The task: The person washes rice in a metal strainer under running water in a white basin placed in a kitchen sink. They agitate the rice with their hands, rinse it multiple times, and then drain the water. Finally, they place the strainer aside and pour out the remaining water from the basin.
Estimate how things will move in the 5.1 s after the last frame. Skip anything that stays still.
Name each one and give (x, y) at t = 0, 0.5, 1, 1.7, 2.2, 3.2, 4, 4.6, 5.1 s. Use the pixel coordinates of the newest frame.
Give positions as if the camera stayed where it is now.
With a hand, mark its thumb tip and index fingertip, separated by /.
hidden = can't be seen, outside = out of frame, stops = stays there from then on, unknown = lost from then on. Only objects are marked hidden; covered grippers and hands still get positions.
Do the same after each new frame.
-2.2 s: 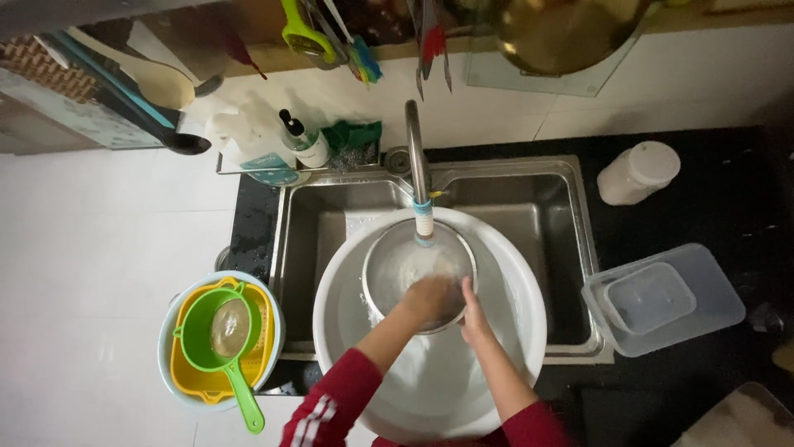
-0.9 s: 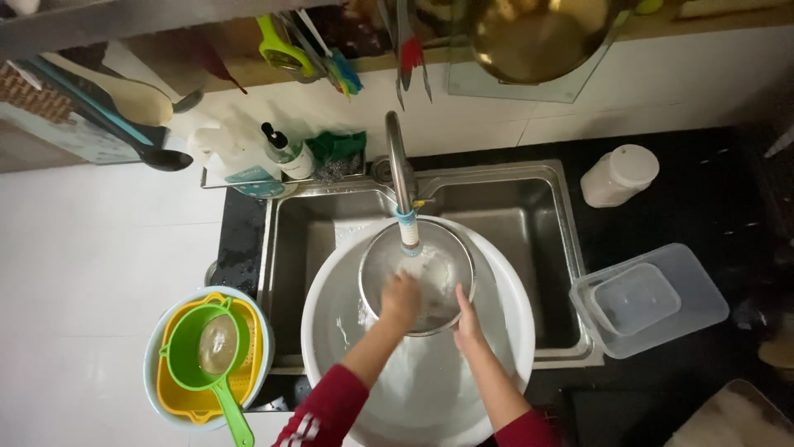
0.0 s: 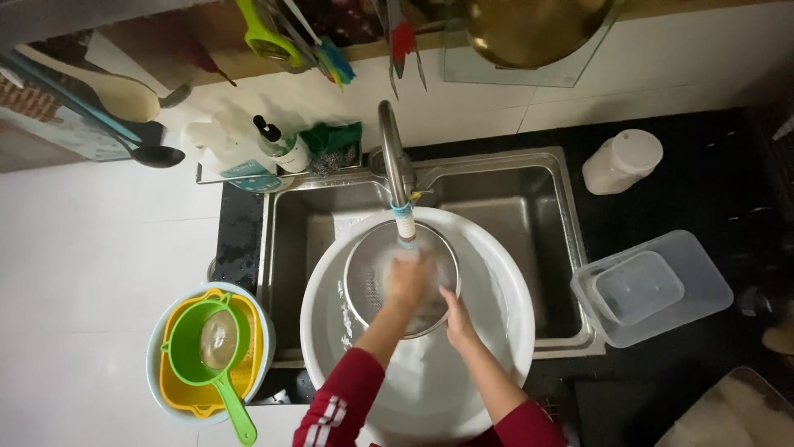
round metal mesh strainer: (402, 279) (412, 268) (408, 268) (401, 274) (414, 266) (406, 275) stops
clump of wet white rice: (407, 282) (418, 268) (409, 274) (405, 282) (423, 272) (418, 295) (419, 287) stops
left hand: (421, 273)/(429, 262) (407, 298)/(409, 278) (419, 274)/(430, 263) (425, 276)/(428, 267) (401, 280)/(397, 266) (427, 258)/(423, 256) (409, 260)/(408, 255) (420, 280)/(432, 275) (424, 282)/(429, 278)
right hand: (437, 285)/(445, 285) (445, 276)/(450, 279) (441, 270)/(444, 271) (441, 280)/(433, 277) (457, 277)/(442, 273) (449, 276)/(442, 278) (458, 278)/(435, 277) (453, 270)/(438, 274) (451, 265)/(445, 275)

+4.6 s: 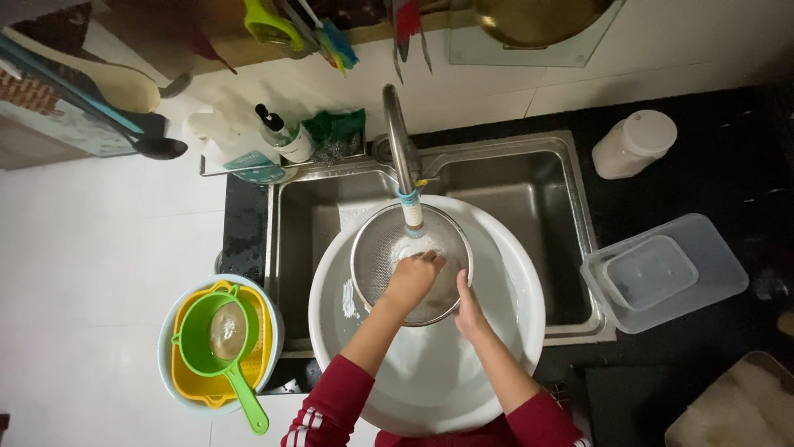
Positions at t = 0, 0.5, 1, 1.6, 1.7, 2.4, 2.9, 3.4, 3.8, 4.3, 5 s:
round metal mesh strainer: (412, 263) (411, 264) (412, 263) (414, 260) (414, 260) (438, 247) (421, 272) (417, 267) (411, 286) (420, 280) (399, 297)
clump of wet white rice: (424, 276) (424, 275) (422, 278) (423, 275) (423, 276) (441, 265) (431, 284) (428, 284) (423, 298) (427, 297) (425, 316)
left hand: (426, 270)/(438, 265) (431, 273)/(435, 268) (402, 258)/(405, 259) (295, 273)/(290, 274) (295, 293)/(293, 267) (349, 250)/(357, 248) (385, 259)/(390, 249) (430, 250)/(432, 254) (414, 198)/(413, 195) (423, 164)/(427, 158) (451, 299)/(445, 293)
right hand: (460, 259)/(444, 264) (458, 255)/(452, 264) (461, 262)/(442, 264) (467, 266)/(447, 263) (466, 265)/(446, 261) (476, 264)/(470, 258) (461, 270)/(462, 269) (451, 260)/(454, 268) (457, 280)/(444, 278) (463, 272)/(460, 280) (444, 279)/(428, 281)

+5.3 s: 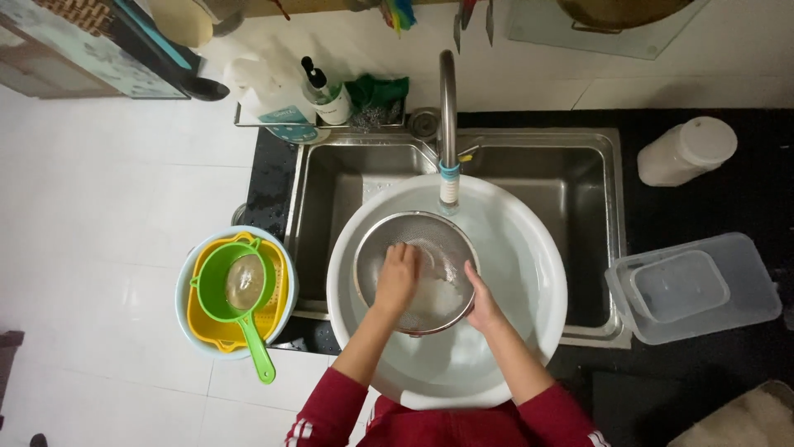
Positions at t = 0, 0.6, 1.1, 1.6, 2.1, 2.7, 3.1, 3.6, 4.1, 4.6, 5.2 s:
round metal mesh strainer: (416, 272) (419, 272) (432, 275) (431, 276) (426, 276) (424, 278) (422, 280) (422, 276) (428, 275) (427, 276) (422, 280)
clump of wet white rice: (433, 298) (445, 299) (452, 302) (458, 304) (466, 299) (468, 299) (468, 301) (456, 296) (450, 297) (465, 291) (468, 294)
left hand: (418, 259)/(416, 258) (436, 284)/(435, 284) (441, 277)/(422, 275) (468, 290)/(452, 283) (482, 295)/(474, 282) (480, 293)/(478, 291) (478, 293)/(473, 294) (471, 301)/(466, 291) (448, 280)/(430, 275) (483, 291)/(474, 280) (481, 293)/(479, 293)
right hand: (467, 260)/(448, 259) (464, 265)/(451, 258) (474, 279)/(471, 263) (474, 283)/(466, 279) (481, 287)/(467, 279) (485, 288)/(463, 278) (489, 288)/(460, 277) (493, 279)/(456, 268) (496, 284)/(465, 264) (493, 287)/(462, 279) (493, 285)/(460, 273)

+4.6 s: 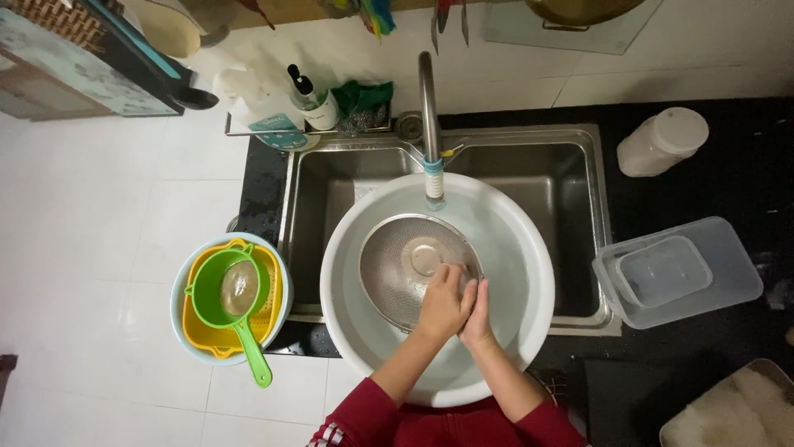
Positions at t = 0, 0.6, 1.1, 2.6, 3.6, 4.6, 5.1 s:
clump of wet white rice: (458, 283) (461, 286) (459, 285) hidden hidden (766, 393) (735, 375)
left hand: (475, 282)/(466, 272) (473, 284)/(471, 285) (470, 282)/(468, 285) (469, 292)/(471, 293) (467, 306)/(466, 316) (779, 393)/(770, 377) (731, 384)/(740, 378)
right hand: (486, 281)/(456, 274) (485, 278)/(453, 268) (483, 274)/(450, 264) (484, 294)/(490, 274) (472, 299)/(465, 281) unknown

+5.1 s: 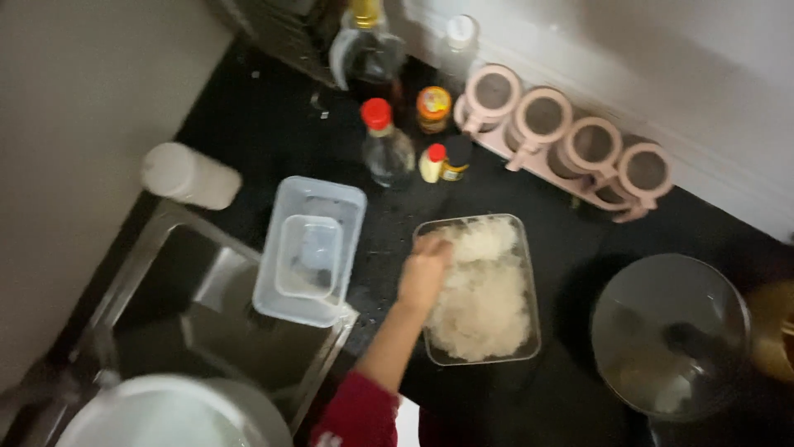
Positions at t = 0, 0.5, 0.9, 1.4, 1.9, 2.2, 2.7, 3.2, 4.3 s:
round metal mesh strainer: hidden (238, 349) (158, 434) (169, 437) outside outside outside outside outside
left hand: (448, 257)/(449, 245) (351, 374)/(359, 368) (221, 392)/(192, 376) (173, 429)/(186, 425) outside outside/(142, 441) outside outside outside
right hand: (329, 405)/(308, 415) (308, 331)/(291, 336) (197, 391)/(188, 412) (188, 403)/(197, 401) (155, 445)/(177, 426) (185, 424)/(212, 401) outside/(191, 419) outside/(208, 436) outside/(183, 434)

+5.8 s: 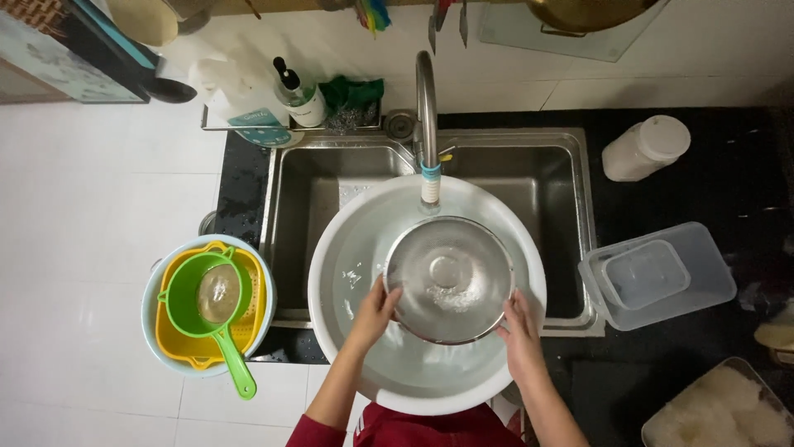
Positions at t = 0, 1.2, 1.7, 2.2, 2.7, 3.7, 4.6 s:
round metal mesh strainer: (448, 279) (427, 291) (444, 283) (437, 288) (440, 284) (437, 280) (414, 279)
left hand: (398, 290)/(393, 269) (368, 292)/(369, 272) (403, 292)/(404, 276) (434, 295)/(443, 289) (420, 296)/(425, 282) (470, 306)/(473, 293) (503, 301)/(499, 283)
right hand: (509, 302)/(517, 290) (488, 314)/(485, 299) (487, 324)/(481, 311) (477, 326)/(477, 310) (481, 320)/(481, 300) (478, 333)/(492, 279) (452, 327)/(448, 322)

